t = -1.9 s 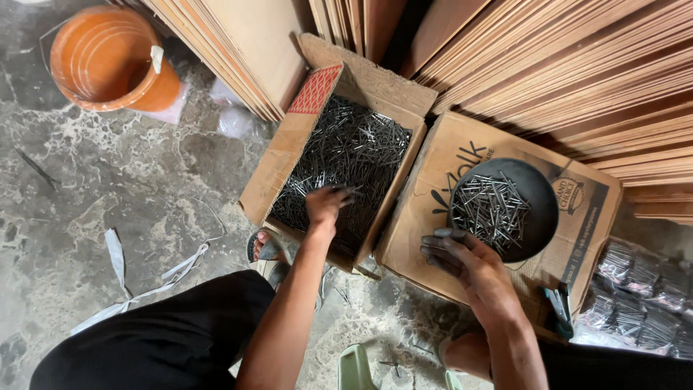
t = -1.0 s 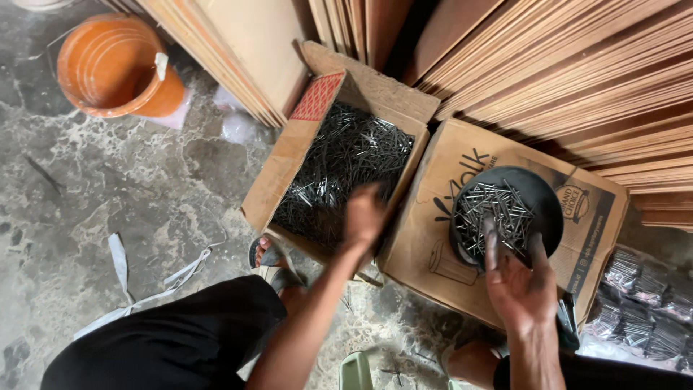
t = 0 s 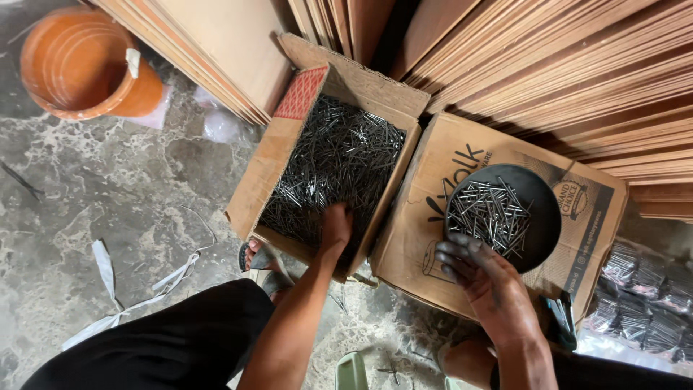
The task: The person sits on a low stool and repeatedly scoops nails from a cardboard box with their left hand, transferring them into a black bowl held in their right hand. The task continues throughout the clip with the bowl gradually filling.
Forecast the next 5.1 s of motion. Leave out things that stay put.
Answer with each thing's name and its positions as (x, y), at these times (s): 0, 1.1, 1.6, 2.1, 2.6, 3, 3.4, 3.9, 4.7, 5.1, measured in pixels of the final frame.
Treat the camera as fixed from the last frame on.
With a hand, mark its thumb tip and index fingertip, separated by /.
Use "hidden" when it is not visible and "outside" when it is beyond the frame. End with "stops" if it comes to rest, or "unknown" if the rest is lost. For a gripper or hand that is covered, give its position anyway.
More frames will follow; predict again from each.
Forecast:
handful of steel nails: hidden hidden hidden (330, 205) (422, 222) (485, 262) hidden hidden hidden hidden
handful of steel nails: hidden hidden hidden hidden hidden hidden hidden hidden (322, 208) (343, 189)
left hand: (349, 213)/(353, 209) (362, 222)/(363, 206) (350, 219)/(350, 208) (343, 212)/(345, 209) (423, 210)/(427, 202) (475, 278)/(480, 259) (381, 190)/(380, 181) (342, 230)/(353, 215) (338, 217)/(342, 210) (350, 191)/(353, 179)
right hand: (475, 249)/(454, 238) (529, 247)/(496, 233) (511, 241)/(485, 232) (471, 246)/(453, 237) (447, 258)/(416, 254) (522, 250)/(477, 225) (552, 242)/(504, 222) (524, 236)/(479, 229) (484, 246)/(465, 233) (470, 251)/(453, 240)

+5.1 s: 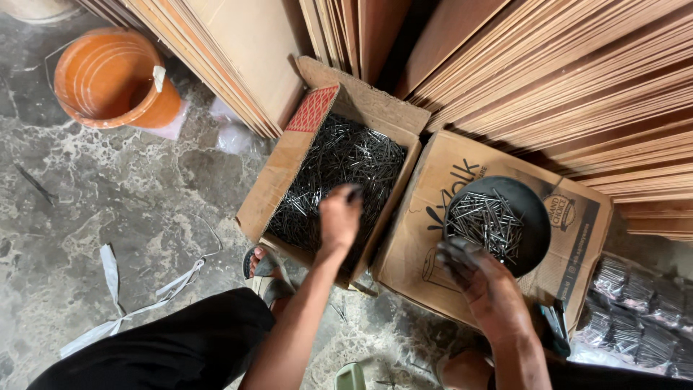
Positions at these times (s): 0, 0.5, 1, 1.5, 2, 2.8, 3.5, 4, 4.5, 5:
handful of steel nails: (351, 195) (490, 254) hidden hidden hidden hidden hidden hidden hidden hidden
handful of steel nails: hidden hidden hidden hidden hidden hidden (319, 219) (427, 231) (501, 243) (508, 241)
left hand: (357, 196)/(360, 186) (475, 273)/(490, 260) (383, 205)/(383, 213) (341, 238)/(349, 227) (347, 234)/(356, 229) (335, 239)/(340, 242) (329, 232)/(337, 225) (430, 229)/(437, 224) (484, 248)/(496, 245) (498, 246)/(504, 243)
right hand: (469, 249)/(453, 240) (494, 252)/(486, 241) (520, 242)/(492, 232) (546, 238)/(511, 212) (501, 242)/(483, 227) (489, 247)/(472, 235) (474, 249)/(459, 236) (453, 248)/(442, 234) (526, 236)/(509, 243) (521, 238)/(504, 249)

